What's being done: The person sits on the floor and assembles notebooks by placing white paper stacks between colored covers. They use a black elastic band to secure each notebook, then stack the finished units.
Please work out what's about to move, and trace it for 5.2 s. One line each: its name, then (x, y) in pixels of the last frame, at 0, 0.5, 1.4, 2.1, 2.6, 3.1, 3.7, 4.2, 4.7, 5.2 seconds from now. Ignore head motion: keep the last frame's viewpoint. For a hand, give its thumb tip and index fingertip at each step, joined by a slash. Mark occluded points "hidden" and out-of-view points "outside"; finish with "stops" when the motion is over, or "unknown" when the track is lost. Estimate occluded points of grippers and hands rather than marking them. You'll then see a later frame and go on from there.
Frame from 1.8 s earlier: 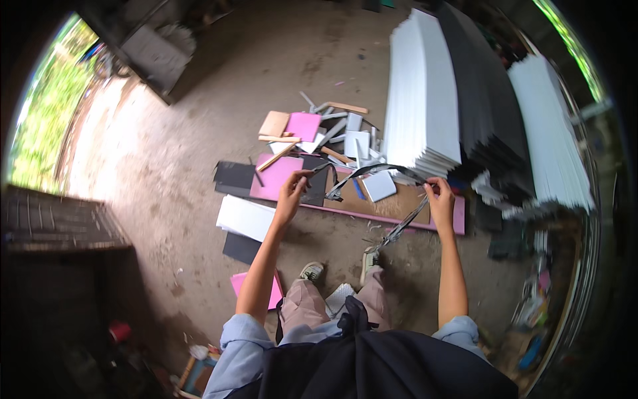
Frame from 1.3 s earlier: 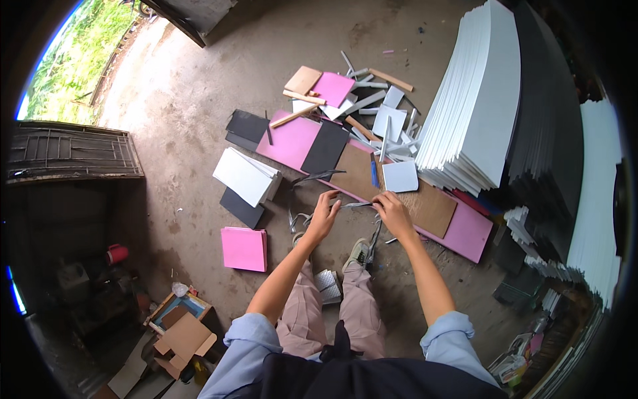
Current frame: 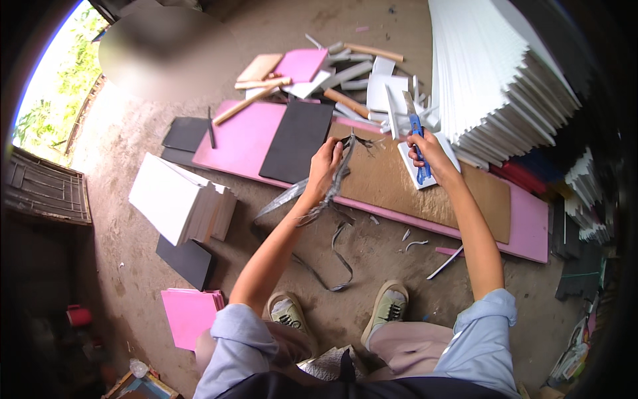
blue utility knife: (417, 135) (390, 273) (291, 229) (312, 192) (375, 171) (406, 180) (414, 190) stops
long black plastic band: (337, 175) (293, 171) (270, 215) (261, 214) (286, 201) (324, 196) (336, 180) (343, 196) (351, 229) (324, 239)
left hand: (341, 145)/(339, 147) (303, 164)/(295, 138) (271, 196)/(280, 202) (237, 186)/(251, 204) (288, 188)/(277, 203) (330, 192)/(322, 206) (337, 164)/(335, 172) (343, 180)/(328, 185) (340, 218)/(334, 204) (306, 213)/(308, 199)
right hand: (409, 134)/(407, 138) (367, 200)/(344, 187) (305, 219)/(297, 195) (315, 191)/(337, 186) (380, 178)/(390, 162) (394, 181)/(402, 164) (392, 134)/(402, 125) (347, 170)/(353, 157) (368, 200)/(370, 193) (339, 212)/(333, 206)

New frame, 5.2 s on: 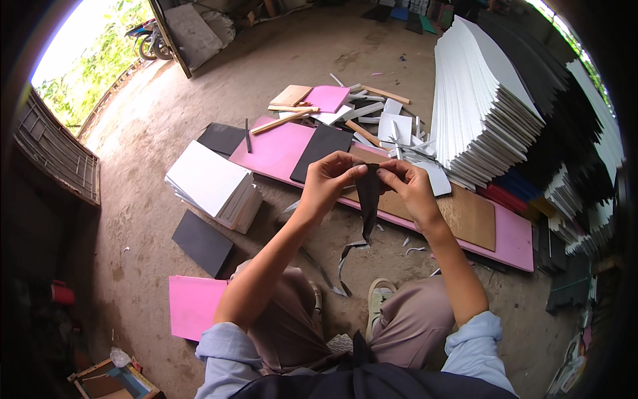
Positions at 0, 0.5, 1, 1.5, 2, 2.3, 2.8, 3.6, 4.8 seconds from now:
long black plastic band: (369, 192) (367, 193) (370, 195) (373, 186) (351, 161) (350, 175) (357, 168) (423, 185) (365, 164)
left hand: (363, 169)/(361, 166) (365, 174)/(360, 167) (367, 173)/(366, 170) (347, 154)/(346, 153) (248, 150)/(256, 158) (307, 145)/(321, 151) (272, 129)/(281, 145) (400, 189)/(404, 184) (323, 130)/(338, 122)
right hand: (380, 173)/(375, 173) (377, 173)/(376, 169) (378, 170)/(375, 169) (392, 158)/(390, 158) (455, 180)/(459, 183) (420, 193)/(430, 165) (431, 172)/(431, 174) (450, 148)/(446, 152) (386, 183)/(397, 165)

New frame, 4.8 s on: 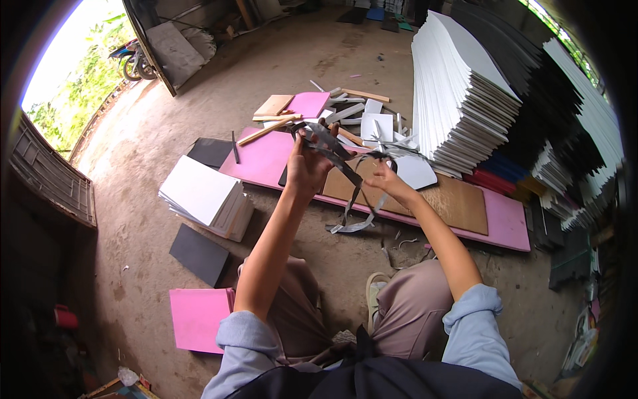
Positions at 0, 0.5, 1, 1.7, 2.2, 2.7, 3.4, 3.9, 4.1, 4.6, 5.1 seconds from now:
long black plastic band: (344, 162) (358, 163) (371, 168) (365, 169) (361, 186) (379, 147) (362, 166) (364, 181) (359, 172) (328, 166) (334, 146)
left hand: (300, 133)/(313, 125) (321, 155)/(319, 153) (359, 178)/(360, 170) (359, 168)/(361, 178) (363, 174)/(351, 182) (287, 129)/(295, 140) (325, 189)/(314, 175) (314, 184)/(308, 181) (261, 163)/(258, 165) (239, 156)/(245, 162) (198, 176)/(217, 164)
right hand: (367, 178)/(377, 161) (389, 144)/(387, 137) (383, 151)/(383, 151) (370, 181)/(368, 180) (368, 184)/(364, 181) (452, 172)/(452, 175) (451, 137)/(445, 144) (431, 190)/(431, 184) (471, 189)/(474, 190) (444, 166)/(439, 172) (468, 138)/(459, 133)

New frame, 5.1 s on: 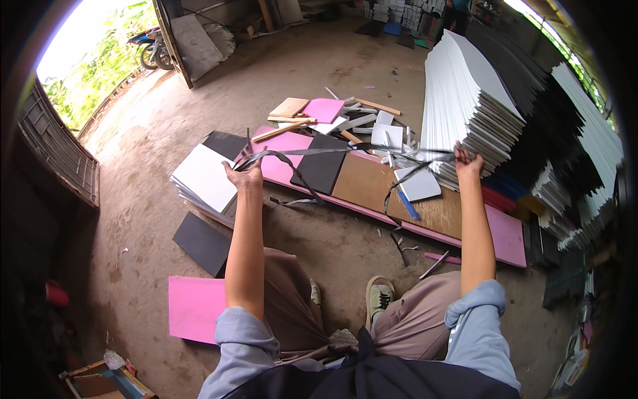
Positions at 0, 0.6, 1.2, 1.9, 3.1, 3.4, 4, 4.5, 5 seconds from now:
long black plastic band: (354, 149) (329, 169) (335, 176) (348, 200) (378, 195) (390, 193) (401, 188) (341, 181) (344, 173)
long black plastic band: hidden hidden hidden (403, 97) (497, 193) (479, 221) stops
left hand: (220, 161)/(239, 153) (300, 136)/(321, 136) (321, 148)/(330, 144) (337, 181)/(336, 181) (413, 217)/(412, 212) (406, 204)/(406, 196) (388, 191)/(387, 187) (341, 187)/(334, 179) (336, 177)/(331, 176)
right hand: (478, 154)/(470, 148) (381, 172)/(387, 160) (330, 188)/(333, 155) (409, 92)/(404, 90) (496, 210)/(505, 200) (455, 224)/(466, 213) (412, 196)/(411, 187) (351, 182)/(354, 177) (355, 171)/(358, 173)

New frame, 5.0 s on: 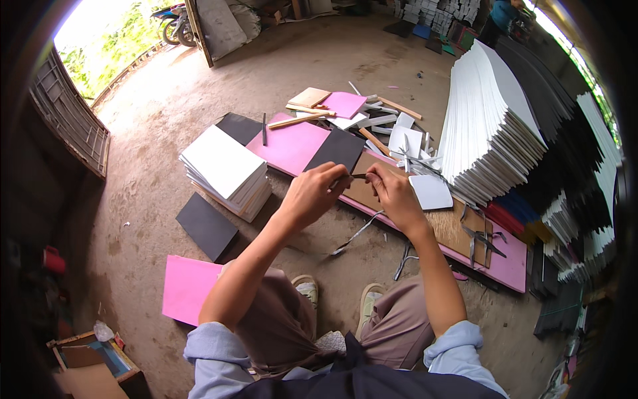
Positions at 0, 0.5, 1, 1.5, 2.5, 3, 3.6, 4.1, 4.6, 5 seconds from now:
long black plastic band: (358, 177) (350, 165) (358, 172) (356, 174) (359, 171) (364, 159) (376, 174) (370, 163) (367, 187) (373, 158)
left hand: (349, 180)/(344, 178) (344, 165)/(344, 160) (348, 178)/(356, 168) (353, 172)/(350, 170) (353, 167)/(355, 168) (350, 167)/(350, 163) (343, 172)/(342, 176) (309, 160)/(306, 167) (354, 179)/(349, 182) (298, 162)/(303, 171)
right hand: (369, 175)/(372, 177) (358, 176)/(360, 175) (363, 169)/(362, 178) (363, 173)/(355, 164) (371, 171)/(377, 156) (378, 166)/(373, 161) (447, 164)/(459, 161) (451, 185)/(450, 182) (380, 185)/(376, 180) (442, 183)/(448, 185)

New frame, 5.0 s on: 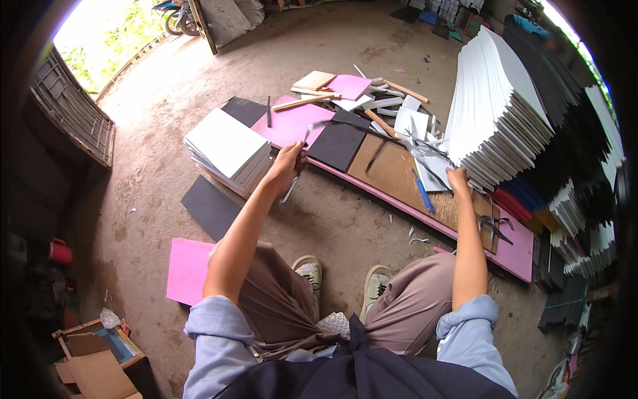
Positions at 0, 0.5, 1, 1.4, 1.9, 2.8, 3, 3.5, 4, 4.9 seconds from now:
long black plastic band: (374, 135) (336, 159) (357, 203) (365, 145) (377, 163) (378, 155) (377, 156) (377, 155) (384, 150) (367, 146)
left hand: (298, 140)/(303, 149) (314, 124)/(320, 123) (293, 142)/(289, 143) (337, 129)/(340, 127) (376, 162)/(370, 145) (373, 156)/(366, 159) (370, 156)/(363, 160) (370, 156)/(364, 156) (377, 151)/(376, 152) (366, 143)/(366, 148)
right hand: (446, 163)/(452, 165) (342, 169)/(338, 160) (403, 158)/(402, 168) (381, 163)/(378, 164) (387, 160)/(388, 167) (390, 160)/(388, 158) (390, 159)/(389, 157) (387, 161)/(385, 166) (393, 152)/(393, 155) (374, 157)/(371, 139)

